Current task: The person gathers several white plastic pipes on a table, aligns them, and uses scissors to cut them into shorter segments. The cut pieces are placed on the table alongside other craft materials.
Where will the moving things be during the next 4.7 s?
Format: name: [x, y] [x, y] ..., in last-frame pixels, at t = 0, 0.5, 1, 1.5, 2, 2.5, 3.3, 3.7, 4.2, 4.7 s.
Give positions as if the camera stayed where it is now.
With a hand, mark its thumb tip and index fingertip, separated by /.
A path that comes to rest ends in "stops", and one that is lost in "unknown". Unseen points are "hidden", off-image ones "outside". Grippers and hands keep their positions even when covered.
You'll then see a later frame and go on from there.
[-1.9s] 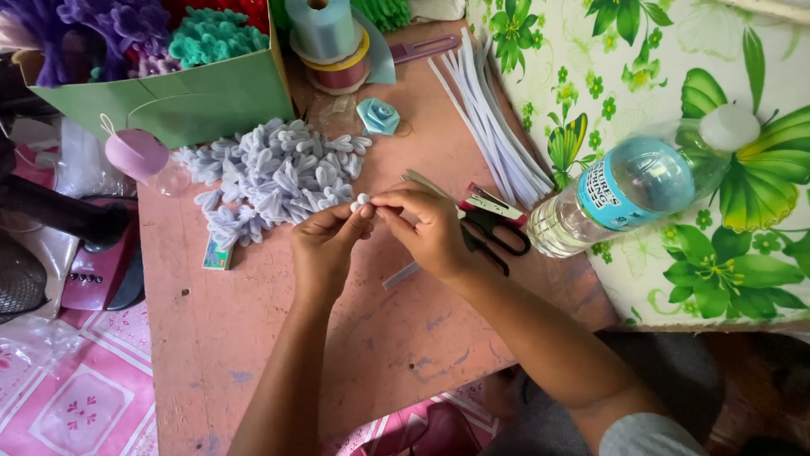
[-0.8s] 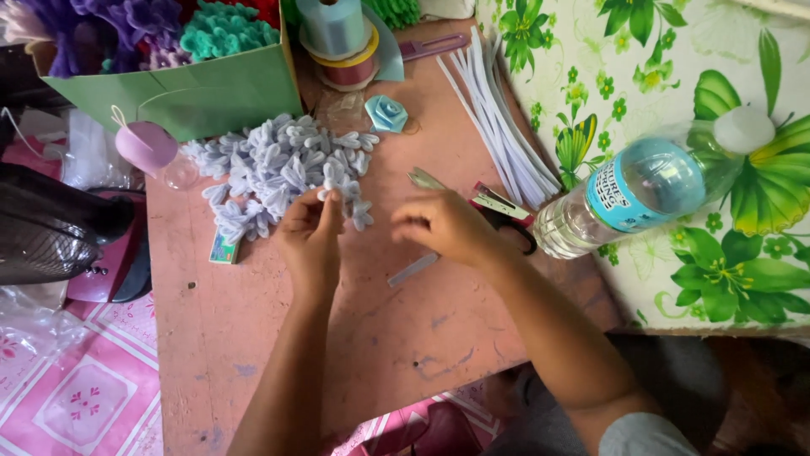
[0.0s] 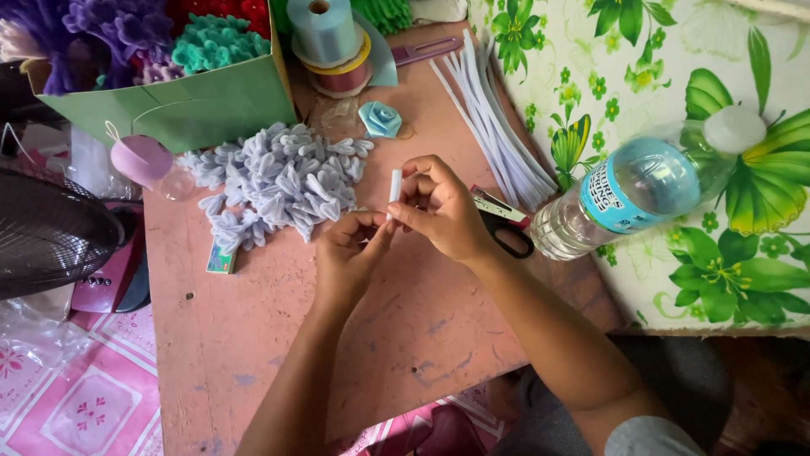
short white pipe cleaner piece: [395, 193] [401, 196] [376, 191] [377, 196] [393, 199] [397, 197] [390, 194] [401, 203] [380, 198] [382, 197]
left hand: [395, 222]/[387, 223] [395, 226]/[388, 227] [371, 215]/[373, 222] [374, 216]/[375, 224] [376, 221]/[377, 229] [368, 217]/[367, 220] [364, 216]/[370, 225] [367, 215]/[371, 217] [357, 209]/[363, 217] [362, 209]/[366, 220]
right hand: [391, 210]/[401, 172] [407, 191]/[411, 169] [409, 178]/[410, 174] [379, 223]/[383, 217] [383, 221]/[382, 210] [382, 218]/[387, 216] [376, 215]/[377, 213] [382, 217]/[388, 228] [375, 221]/[374, 204] [371, 215]/[372, 197]

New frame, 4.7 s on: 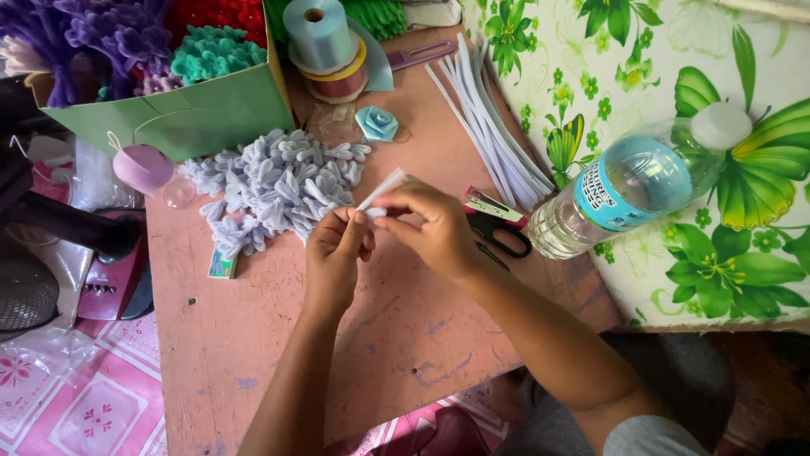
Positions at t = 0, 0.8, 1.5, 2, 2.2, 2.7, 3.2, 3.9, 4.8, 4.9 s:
short white pipe cleaner piece: [376, 199] [383, 216] [373, 228] [375, 226] [370, 221] [375, 222] [372, 218] [368, 200] [365, 204] [363, 207]
left hand: [359, 211]/[363, 222] [374, 221]/[371, 220] [364, 223]/[364, 233] [377, 226]/[376, 225] [360, 214]/[360, 223] [370, 215]/[366, 220] [359, 212]/[360, 216] [355, 208]/[358, 208] [365, 209]/[366, 206] [367, 211]/[369, 211]
right hand: [368, 218]/[368, 200] [389, 212]/[375, 202] [379, 216]/[375, 220] [384, 228]/[384, 227] [387, 208]/[379, 192] [376, 220]/[377, 217] [372, 223]/[371, 200] [378, 214]/[374, 203] stops

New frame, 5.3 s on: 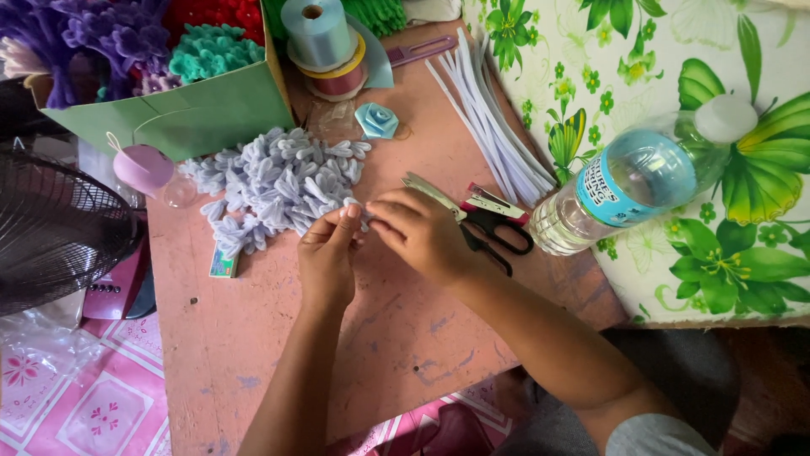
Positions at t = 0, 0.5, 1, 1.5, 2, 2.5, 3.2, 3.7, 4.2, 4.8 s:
long white pipe cleaner: hidden hidden hidden hidden [476, 110] [444, 50] [315, 188] [364, 215] [393, 283] [398, 286]
left hand: [355, 210]/[359, 216] [352, 215]/[358, 220] [361, 211]/[357, 207] [395, 235]/[392, 214] [309, 219]/[319, 189] [361, 207]/[356, 193] [206, 203]/[204, 181] [262, 196]/[258, 183] [353, 213]/[346, 196] [355, 212]/[349, 200]
right hand: [371, 218]/[366, 208] [380, 211]/[384, 226] [376, 211]/[371, 200] [477, 168]/[488, 157] [489, 156]/[495, 145] [470, 140]/[472, 117] [424, 176]/[423, 163] [446, 154]/[445, 138] [378, 224]/[371, 197] [373, 226]/[365, 204]

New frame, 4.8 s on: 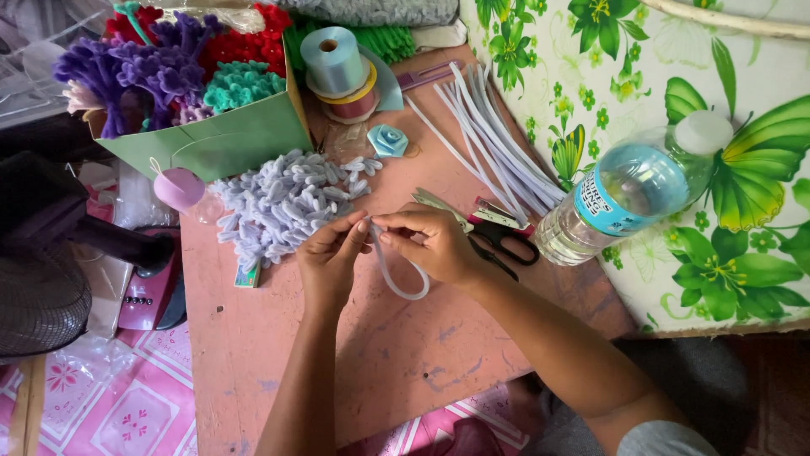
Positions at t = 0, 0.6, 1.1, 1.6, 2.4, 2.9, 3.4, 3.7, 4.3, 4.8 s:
long white pipe cleaner: [402, 293] [406, 245] [440, 225] [401, 207] [391, 206] [408, 213] [386, 252] stops
long white pipe cleaner: [459, 157] [459, 157] [459, 157] [459, 157] [459, 157] [459, 157] [458, 152] [439, 135] [337, 215] [349, 228]
left hand: [364, 224]/[359, 213] [337, 220]/[342, 216] [364, 226]/[367, 227] [343, 217]/[348, 218] [342, 217]/[345, 218] [391, 232]/[386, 214] [399, 261]/[381, 243] [383, 229]/[371, 207] [276, 211]/[275, 212] [228, 217]/[246, 210]
right hand: [380, 236]/[372, 217] [391, 224]/[381, 205] [383, 236]/[374, 219] [413, 210]/[409, 202] [431, 187]/[428, 186] [428, 204]/[421, 187] [479, 178]/[482, 173] [459, 156]/[460, 157] [409, 216]/[405, 211] [455, 169]/[449, 158]

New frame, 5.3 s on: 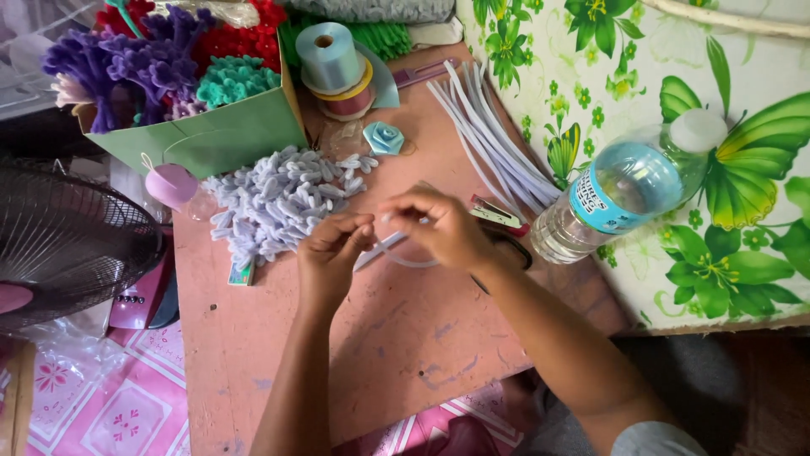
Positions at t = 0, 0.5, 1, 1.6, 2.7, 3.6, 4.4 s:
long white pipe cleaner: [408, 262] [403, 261] [382, 237] [416, 257] [378, 199] [367, 199] [396, 222]
left hand: [370, 226]/[367, 217] [375, 228]/[373, 219] [376, 227]/[375, 219] [361, 220]/[372, 219] [318, 213]/[322, 208] [307, 214]/[311, 210] [346, 230]/[343, 223]
right hand: [388, 224]/[381, 207] [380, 224]/[377, 220] [377, 226]/[377, 227] [365, 252]/[357, 210] [405, 198]/[406, 183] [415, 192]/[409, 180] [481, 180]/[491, 166]

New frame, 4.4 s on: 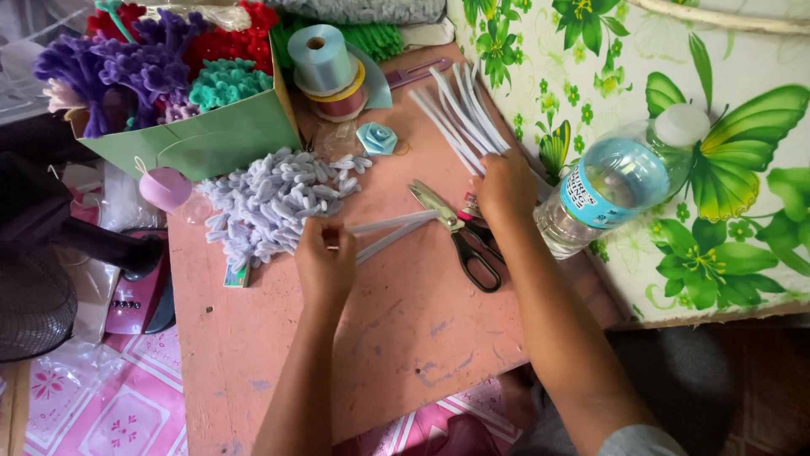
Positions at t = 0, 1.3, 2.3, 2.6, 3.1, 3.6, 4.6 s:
long white pipe cleaner: [390, 223] [377, 234] stops
long white pipe cleaner: [471, 139] [333, 199] [386, 234] [392, 232] [394, 262] [392, 237] [362, 210]
left hand: [340, 232]/[337, 226] [226, 218]/[217, 199] [371, 230]/[364, 219] [366, 226]/[364, 220] [366, 225]/[362, 217] [325, 216]/[331, 213] [297, 217]/[301, 214]
right hand: [475, 181]/[484, 166] [414, 195]/[411, 188] [377, 222]/[374, 211] [376, 229]/[374, 223] [375, 227]/[371, 223] [414, 186]/[404, 181] [388, 214]/[386, 205]

